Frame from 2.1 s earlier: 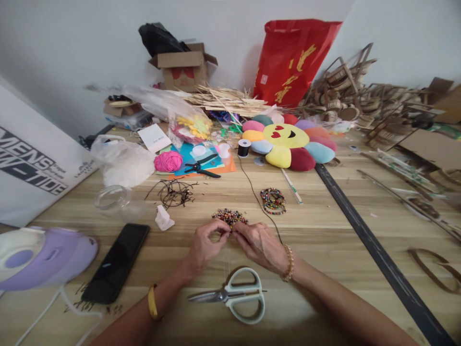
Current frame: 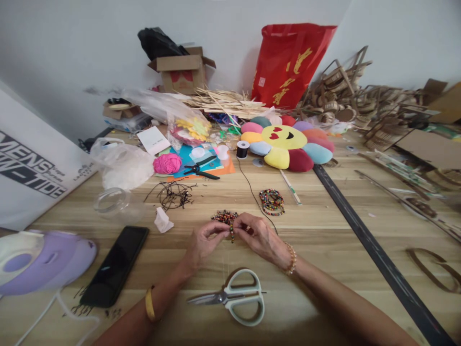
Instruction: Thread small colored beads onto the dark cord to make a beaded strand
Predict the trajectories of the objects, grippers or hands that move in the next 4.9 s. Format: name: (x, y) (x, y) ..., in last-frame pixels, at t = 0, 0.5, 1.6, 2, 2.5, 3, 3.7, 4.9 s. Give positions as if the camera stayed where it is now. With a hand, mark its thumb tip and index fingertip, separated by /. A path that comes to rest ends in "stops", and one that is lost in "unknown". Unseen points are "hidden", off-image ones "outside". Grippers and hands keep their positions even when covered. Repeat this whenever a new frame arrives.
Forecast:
multicolored beaded bracelet: (232, 234) (231, 237) (230, 237) (231, 239) (235, 239) (232, 237) (228, 245) (219, 253)
left hand: (228, 233)/(229, 231) (226, 234)/(227, 240) (225, 234)/(227, 237) (227, 234)/(233, 226) (229, 237)/(228, 236) (230, 237)/(231, 235) (231, 241)/(227, 243) (231, 246)/(225, 245)
right hand: (237, 230)/(235, 235) (236, 233)/(234, 236) (237, 234)/(238, 240) (235, 232)/(235, 237) (235, 234)/(235, 236) (235, 233)/(235, 236) (234, 240)/(231, 245) (231, 240)/(234, 249)

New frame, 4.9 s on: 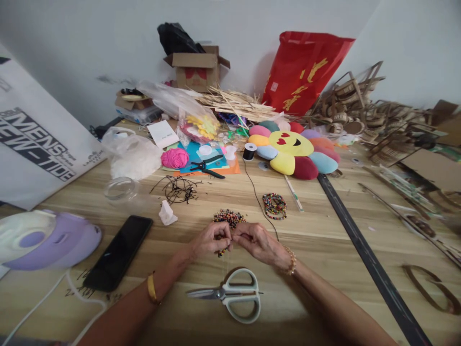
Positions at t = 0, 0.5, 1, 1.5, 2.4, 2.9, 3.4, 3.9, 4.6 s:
multicolored beaded bracelet: (222, 250) (227, 247) (224, 245) (223, 240) (226, 230) (233, 245) (235, 251) (234, 253) (234, 245)
white-handled scissors: (225, 293) (225, 293) (225, 293) (225, 293) (248, 285) (251, 228) (249, 233) stops
left hand: (234, 244)/(227, 243) (233, 237)/(238, 238) (233, 233)/(229, 235) (231, 233)/(227, 233) (230, 232)/(225, 230) (238, 241)/(231, 241) (241, 247)/(233, 243) (242, 249)/(233, 246) (242, 256)/(237, 245)
right hand: (234, 239)/(236, 247) (243, 238)/(231, 218) unknown

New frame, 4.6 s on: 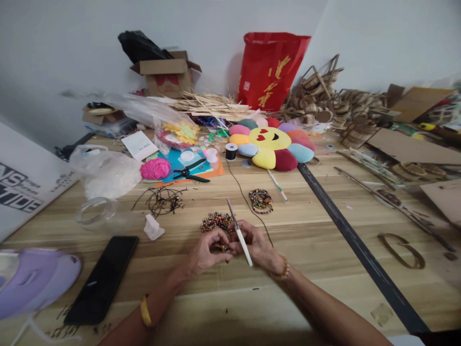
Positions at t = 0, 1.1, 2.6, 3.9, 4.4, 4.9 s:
multicolored beaded bracelet: (223, 248) (222, 251) (213, 243) stops
white-handled scissors: (239, 234) (242, 228) (237, 245) stops
left hand: (232, 257)/(226, 247) (228, 245)/(223, 244) (215, 233)/(212, 230) stops
right hand: (229, 248)/(230, 232) (232, 241)/(233, 226) (233, 264)/(228, 242) stops

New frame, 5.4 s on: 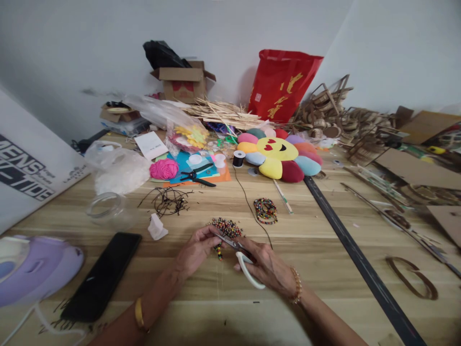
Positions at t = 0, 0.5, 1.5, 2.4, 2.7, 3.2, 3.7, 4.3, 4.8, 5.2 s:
multicolored beaded bracelet: (218, 251) (218, 251) (205, 231) (233, 248) (269, 220) (267, 215) (261, 211) (265, 212) stops
white-handled scissors: (240, 253) (240, 252) (234, 281) (225, 282) stops
long dark cord: (258, 223) (258, 223) (258, 223) (258, 223) (258, 223) (258, 223) (258, 223) (258, 223) (258, 234) (251, 226)
left hand: (222, 241)/(221, 239) (222, 240)/(221, 238) (207, 224)/(204, 221) (227, 244)/(225, 242) (227, 245)/(224, 244) (225, 242)/(221, 242) (224, 241)/(221, 243) (225, 251)/(226, 255) (230, 252)/(233, 252) (229, 252)/(229, 256)
right hand: (236, 267)/(233, 251) (236, 264)/(233, 252) (241, 292)/(232, 276) (241, 241)/(241, 240) (266, 215)/(263, 215) (273, 213)/(270, 216) (261, 215)/(257, 217) (246, 246)/(245, 246) (242, 253)/(239, 255) (252, 260)/(246, 253)

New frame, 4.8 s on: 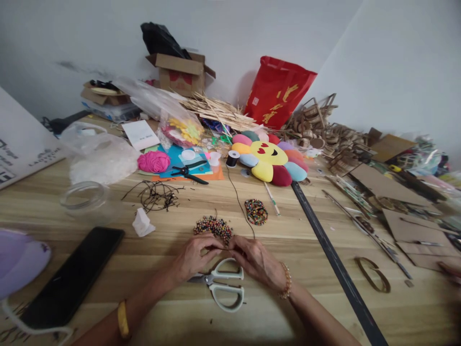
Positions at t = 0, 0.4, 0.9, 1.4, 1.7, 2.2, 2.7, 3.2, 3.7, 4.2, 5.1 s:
long dark cord: (253, 233) (243, 225) (244, 240) (242, 237) (244, 239) (242, 240) (237, 243) (238, 243) (234, 227) (232, 227) (239, 257)
left hand: (220, 250)/(224, 251) (220, 250)/(219, 255) (219, 248)/(219, 253) (219, 248)/(219, 252) (219, 249)/(219, 252) (220, 249)/(220, 252) (218, 249)/(218, 252) (217, 249)/(218, 252) (213, 245)/(216, 245) (213, 269)/(218, 277) (212, 274)/(217, 280)
right hand: (233, 252)/(230, 254) (242, 259)/(237, 251) (215, 324)/(217, 326) (234, 297)/(235, 301) (247, 301)/(246, 305) (248, 299)/(247, 307) (213, 321)/(218, 325) (211, 327)/(212, 329) (184, 224)/(176, 225) (227, 251)/(228, 255) (192, 215)/(181, 202)

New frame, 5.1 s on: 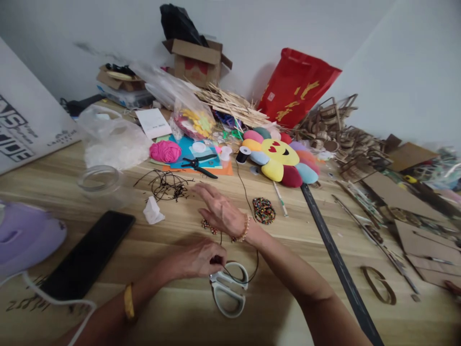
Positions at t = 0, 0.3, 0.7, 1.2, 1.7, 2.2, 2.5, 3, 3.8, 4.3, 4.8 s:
long dark cord: (258, 256) (258, 233) (258, 243) (259, 239) (254, 232) (248, 226) (244, 217) (254, 204) (249, 206) (246, 208) (247, 209)
left hand: (219, 267)/(223, 273) (217, 274)/(221, 280) (222, 265)/(225, 269) (228, 246)/(229, 251) (257, 211)/(255, 214) (258, 222)/(251, 228) (248, 227)/(240, 233) (243, 221)/(232, 230) (231, 227)/(224, 234) (235, 227)/(225, 235) (243, 222)/(240, 227)
right hand: (203, 208)/(193, 193) (245, 204)/(244, 202) (254, 212)/(254, 212) (255, 210)/(253, 212) (254, 204)/(253, 209) (254, 200)/(253, 204) (258, 199)/(256, 200) (240, 222)/(233, 215) (265, 192)/(263, 196) (246, 220)/(237, 202) (253, 206)/(251, 210)

